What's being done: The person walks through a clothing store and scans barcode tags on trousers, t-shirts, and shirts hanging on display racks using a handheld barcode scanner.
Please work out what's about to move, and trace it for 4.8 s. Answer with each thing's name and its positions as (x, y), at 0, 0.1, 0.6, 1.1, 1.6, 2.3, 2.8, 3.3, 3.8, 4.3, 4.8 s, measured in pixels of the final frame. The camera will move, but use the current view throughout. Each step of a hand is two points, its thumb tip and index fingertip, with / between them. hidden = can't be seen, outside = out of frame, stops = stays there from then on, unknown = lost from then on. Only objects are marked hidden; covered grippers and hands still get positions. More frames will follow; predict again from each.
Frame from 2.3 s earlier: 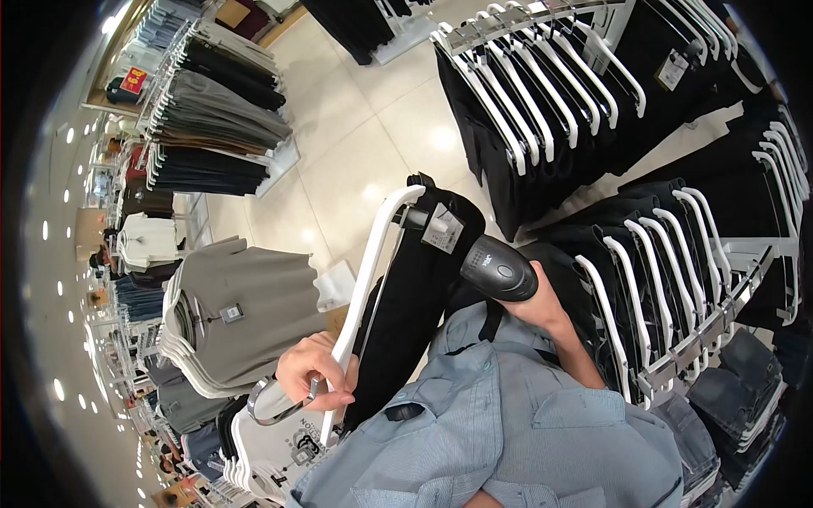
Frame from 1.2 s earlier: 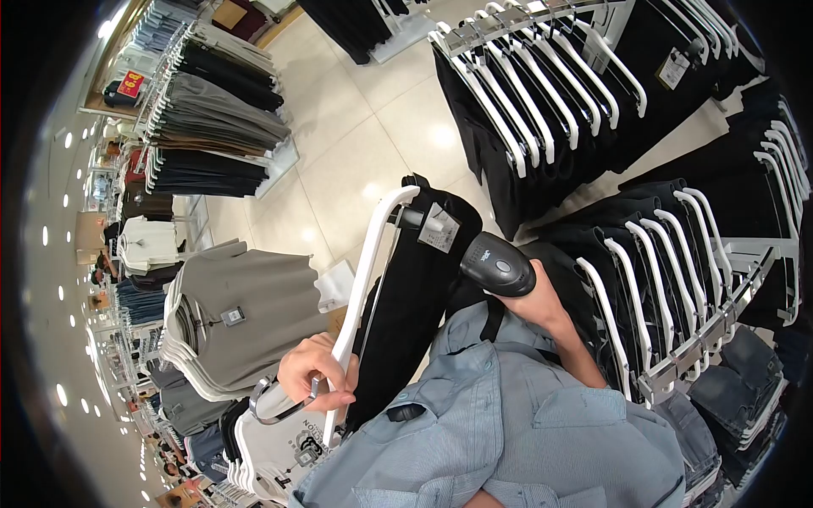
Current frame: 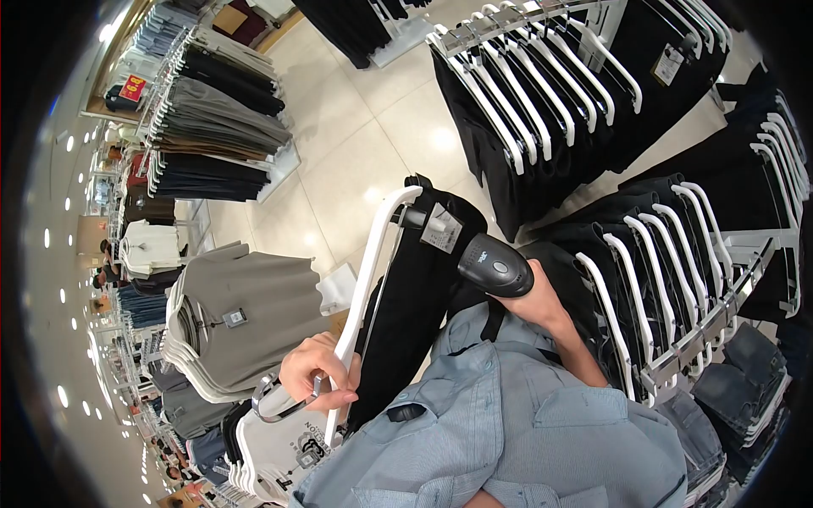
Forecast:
black handheld barcode scanner: (495, 267) (494, 268) (486, 273) (488, 295) (505, 291) (515, 251) (502, 216) (506, 211) (507, 212) (501, 214) (498, 218)
black trousers on a white hanger: (404, 298) (404, 299) (404, 296) (420, 267) (427, 233) (446, 177) (462, 137) (468, 114) (462, 109) (451, 105) (452, 109)
left hand: (357, 395)/(342, 387) (356, 395)/(341, 387) (358, 386)/(340, 380) (384, 313)/(371, 305) (394, 257)/(392, 252) (427, 140)/(432, 137) (455, 98)/(457, 96) (464, 97)/(468, 95) (473, 85)/(473, 83) (468, 86)/(469, 85) (472, 91)/(473, 90)

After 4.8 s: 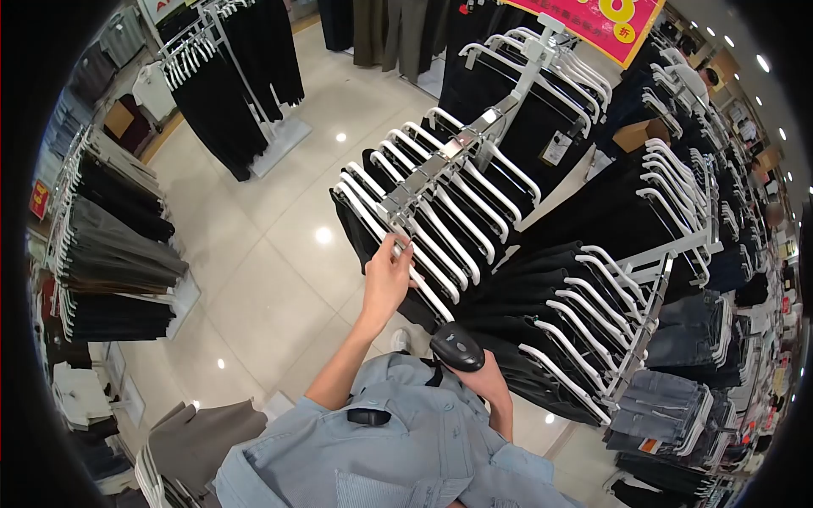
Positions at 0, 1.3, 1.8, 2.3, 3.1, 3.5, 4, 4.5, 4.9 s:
black handheld barcode scanner: (456, 348) (449, 351) (445, 351) (470, 367) (470, 415) (457, 448) (494, 475) (546, 463) (563, 467)
black trousers on a white hanger: (363, 239) (387, 264) (400, 273) (369, 245) stops
left hand: (410, 247)/(407, 243) (407, 227)/(390, 221) (402, 235)/(386, 230) (422, 299)/(400, 274) (455, 428)/(440, 418) (454, 448)/(442, 444) (490, 460)/(485, 453) (535, 461)/(533, 456) (557, 466)/(551, 462)
right hand: (445, 363)/(449, 348) (440, 368)/(444, 353) (438, 370)/(441, 351) (467, 388)/(467, 372) (469, 431)/(476, 428) (453, 461)/(461, 460) (485, 487)/(491, 481) (545, 477)/(543, 467) (563, 480)/(559, 470)

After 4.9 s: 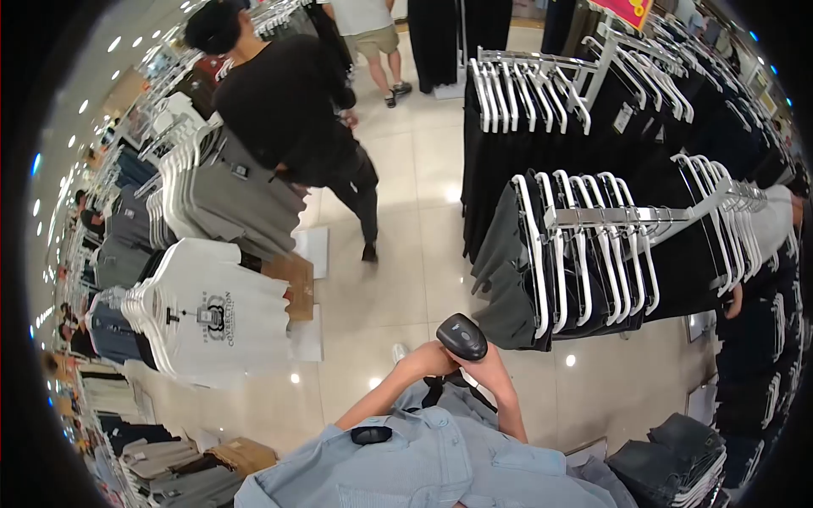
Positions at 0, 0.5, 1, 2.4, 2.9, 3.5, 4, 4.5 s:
black handheld barcode scanner: (462, 338) (392, 365) (320, 403) (290, 276) (275, 236) (255, 234) (269, 229) (293, 239)
left hand: (458, 363)/(457, 359) (406, 387)/(408, 377) (340, 414)/(341, 410) (246, 287)/(246, 285) (194, 206)/(185, 201) (211, 192)/(209, 196) (195, 185)/(193, 179) (194, 180)/(189, 179)
right hand: (449, 350)/(456, 347) (382, 381)/(393, 375) (315, 418)/(322, 411) (284, 290)/(292, 291) (268, 250)/(274, 251) (248, 244)/(257, 244) (263, 239)/(272, 241) (288, 249)/(294, 251)

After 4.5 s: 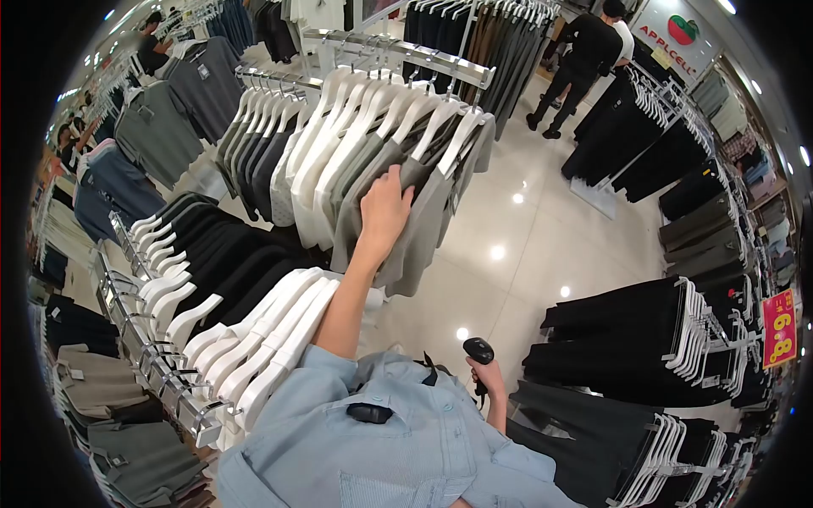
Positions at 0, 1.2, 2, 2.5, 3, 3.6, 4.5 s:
black handheld barcode scanner: (479, 352) (452, 373) (457, 382) (456, 382) (469, 396) (511, 379) (552, 424)
grey t-shirt on a white hanger: (414, 171) (418, 166) (408, 227) (385, 319) (391, 356) (462, 379) (523, 407)
left hand: (411, 187)/(398, 172) (427, 168)/(412, 171) (404, 236)/(403, 230) (388, 331)/(377, 332) (388, 369)/(379, 367) (422, 433)/(413, 413) (503, 453)/(490, 425)
right hand: (467, 359)/(471, 365) (443, 380)/(450, 384) (448, 389)/(454, 395) (449, 391)/(455, 394) (462, 404)/(468, 410) (498, 384)/(494, 378) (518, 430)/(530, 415)

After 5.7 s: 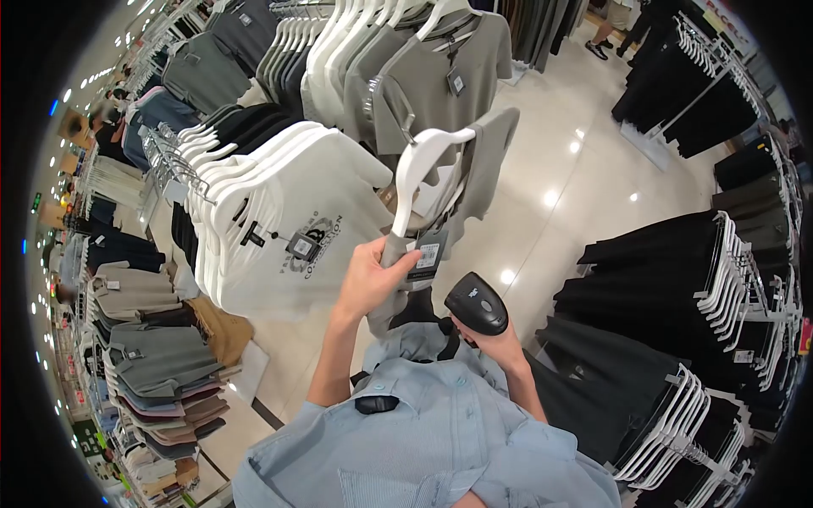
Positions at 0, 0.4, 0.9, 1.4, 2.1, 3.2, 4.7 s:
black handheld barcode scanner: (476, 305) (473, 298) (454, 301) (456, 301) (470, 292) (456, 211) (459, 168)
grey t-shirt on a white hanger: (445, 216) (448, 222) (444, 229) (430, 246) (381, 259) (371, 183) (411, 63)
left hand: (419, 254)/(414, 254) (417, 261)/(416, 255) (408, 271)/(404, 266) (408, 276)/(402, 273) (369, 240)/(364, 249) (365, 161)/(358, 156) (411, 28)/(400, 34)
right hand: (454, 321)/(457, 314) (450, 313)/(451, 316) (434, 318)/(442, 318) (436, 318)/(444, 317) (450, 306)/(457, 307) (437, 223)/(445, 230) (436, 172)/(444, 180)

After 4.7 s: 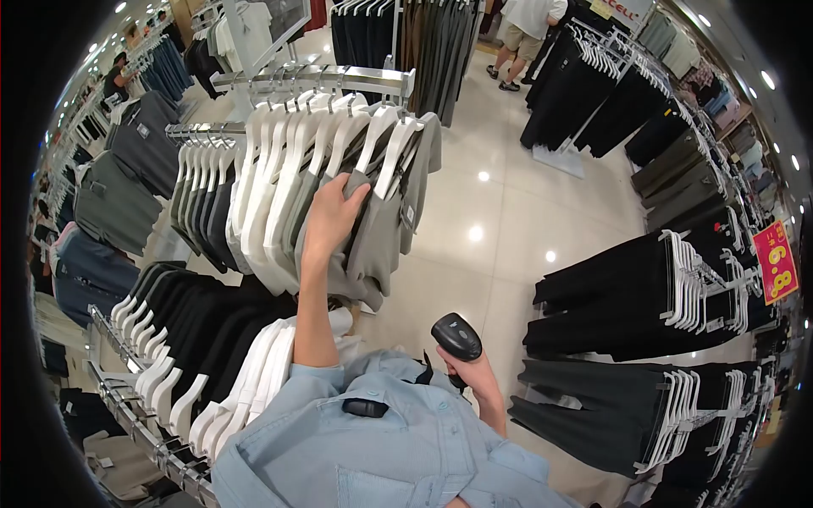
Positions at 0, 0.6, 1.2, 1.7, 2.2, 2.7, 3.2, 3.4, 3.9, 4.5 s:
black handheld barcode scanner: (456, 337) (455, 345) (439, 351) (463, 358) (485, 374) (491, 393) (478, 413) (452, 434) (397, 492) outside
grey t-shirt on a white hanger: (358, 210) (353, 224) (344, 236) stops
left hand: (365, 186)/(350, 191) (355, 208)/(343, 205) (334, 283)/(328, 277) (352, 290)/(339, 288) (387, 358)/(373, 343) (382, 422)/(366, 411) (367, 435)/(351, 422) (345, 449)/(329, 435) (331, 484)/(321, 464) (319, 497)/(310, 480)
right hand: (438, 350)/(444, 351) (436, 357)/(442, 359) (423, 364)/(431, 367) (447, 373)/(453, 370) (472, 392)/(477, 389) (482, 411)/(489, 409) (468, 431)/(477, 430) (441, 450)/(452, 450) (388, 504)/(398, 502) outside

